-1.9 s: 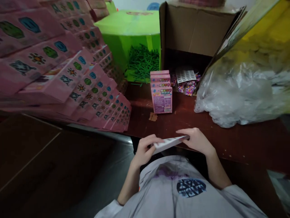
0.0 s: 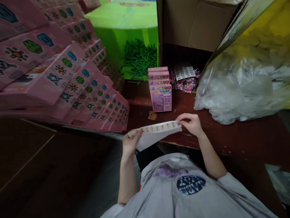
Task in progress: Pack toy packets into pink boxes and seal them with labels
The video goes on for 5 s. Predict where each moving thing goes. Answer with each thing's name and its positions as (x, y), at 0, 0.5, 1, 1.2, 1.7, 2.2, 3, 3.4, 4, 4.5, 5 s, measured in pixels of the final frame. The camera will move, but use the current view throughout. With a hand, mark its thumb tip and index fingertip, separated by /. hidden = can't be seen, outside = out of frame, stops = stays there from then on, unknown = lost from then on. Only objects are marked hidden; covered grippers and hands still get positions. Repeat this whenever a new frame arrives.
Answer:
white sheet of gold sticker labels: (155, 134) (155, 140) (151, 140) (151, 138) (153, 136) (155, 136) (151, 140) (149, 139) (153, 134) stops
left hand: (143, 131)/(140, 130) (142, 136)/(140, 136) (137, 137)/(136, 137) (138, 136)/(137, 136) (140, 131)/(139, 131) (142, 132)/(140, 132) (137, 139)/(136, 139) (136, 139)/(134, 139) (139, 131)/(138, 131) (143, 129)/(142, 129) (143, 130)/(142, 130)
right hand: (176, 121)/(177, 122) (161, 87)/(162, 85) (161, 87)/(159, 81) (159, 88)/(158, 82) (164, 121)/(162, 120) (161, 119)/(163, 119) (159, 82)/(159, 79) (161, 82)/(156, 77) (162, 120)/(159, 120) (164, 119)/(161, 121) (163, 120)/(161, 121)

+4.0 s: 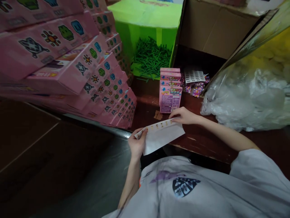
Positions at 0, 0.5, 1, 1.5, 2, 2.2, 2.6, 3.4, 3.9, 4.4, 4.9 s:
white sheet of gold sticker labels: (162, 134) (162, 133) (162, 134) (164, 136) (166, 130) (165, 131) (165, 132) (179, 124) (178, 122) (178, 122) (179, 125)
left hand: (147, 130)/(145, 129) (150, 128)/(148, 128) (150, 128)/(148, 129) (154, 130)/(152, 130) (153, 127)/(152, 127) (153, 127)/(152, 127) (153, 128)/(152, 128) (171, 116)/(170, 115) stops
right hand: (171, 121)/(169, 121) (172, 120)/(169, 121) (171, 121)/(169, 122) (174, 126)/(174, 126) (173, 112)/(173, 114) (173, 82)/(175, 80) (171, 75)/(171, 71) (174, 76)/(178, 78) (180, 78)/(181, 77) (183, 115)/(182, 115) (183, 117)/(184, 117)

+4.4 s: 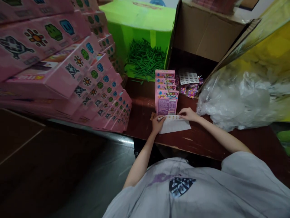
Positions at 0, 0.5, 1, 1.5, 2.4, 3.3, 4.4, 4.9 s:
stack of four small pink boxes: (166, 93) (166, 93) (166, 93) (166, 93) (166, 93) (166, 93) (163, 84) (164, 84)
left hand: (165, 117)/(165, 116) (167, 118)/(166, 117) (167, 118)/(166, 117) (166, 118)/(166, 117) (166, 119)/(167, 119) (167, 113)/(167, 113) (167, 92)/(167, 93) (164, 78)/(168, 83)
right hand: (179, 117)/(178, 116) (179, 119)/(180, 118) (180, 119)/(181, 120) (174, 77)/(175, 76) (175, 85)/(179, 77) (174, 112)/(175, 108) (166, 99)/(168, 94) (166, 99)/(168, 95)

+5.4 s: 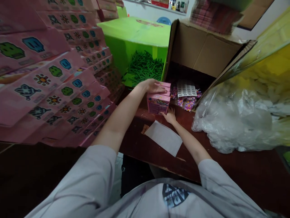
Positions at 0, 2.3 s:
stack of four small pink boxes: (159, 98) (229, 184)
left hand: (160, 85)/(164, 88) (205, 167)/(204, 154)

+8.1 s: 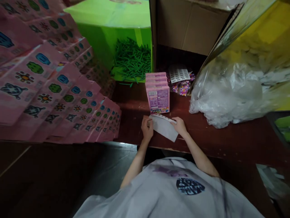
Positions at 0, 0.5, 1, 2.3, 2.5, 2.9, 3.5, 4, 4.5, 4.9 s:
white sheet of gold sticker labels: (164, 126) (166, 133) (171, 135) (158, 138) (155, 136) (159, 127) (158, 125) (159, 126) (161, 131) (159, 124)
left hand: (151, 118)/(152, 118) (158, 117)/(159, 115) (162, 126)/(161, 122) (146, 132)/(145, 133) (142, 130)/(142, 131) (147, 123)/(146, 122) (148, 121)/(148, 120) (145, 122)/(146, 122) (148, 126)/(149, 127) (151, 123)/(151, 122)
right hand: (172, 120)/(172, 118) (178, 127)/(173, 126) (176, 128)/(174, 125) (161, 89)/(160, 87) (161, 92)/(160, 82) (157, 118)/(155, 118) (157, 118)/(157, 116) (154, 89)/(154, 89) (157, 83)/(156, 77) (156, 121)/(155, 120)

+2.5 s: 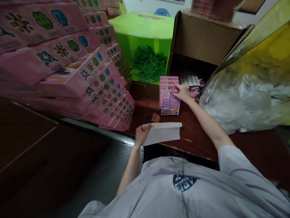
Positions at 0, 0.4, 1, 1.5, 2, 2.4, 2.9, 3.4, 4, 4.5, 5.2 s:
white sheet of gold sticker labels: (162, 133) (168, 124) (166, 122) (167, 124) (168, 129) (168, 122) (172, 127) (173, 128) (173, 129) (172, 127) (173, 126)
left hand: (152, 125)/(151, 126) (158, 118)/(157, 118) (159, 117)/(158, 116) (156, 117)/(155, 119) (158, 121)/(158, 123) (161, 118)/(161, 119) (161, 122)/(161, 122) (162, 122)/(162, 123) (162, 123)/(162, 123) (160, 121)/(160, 121) (160, 121)/(160, 121)
right hand: (173, 93)/(172, 84) (168, 115)/(166, 115) (167, 115)/(167, 113) (168, 89)/(168, 89) (170, 85)/(169, 79) (167, 117)/(166, 117) (170, 78)/(171, 77) (171, 81)/(169, 73) (165, 121)/(164, 121) (167, 103)/(166, 105) (169, 77)/(169, 75)

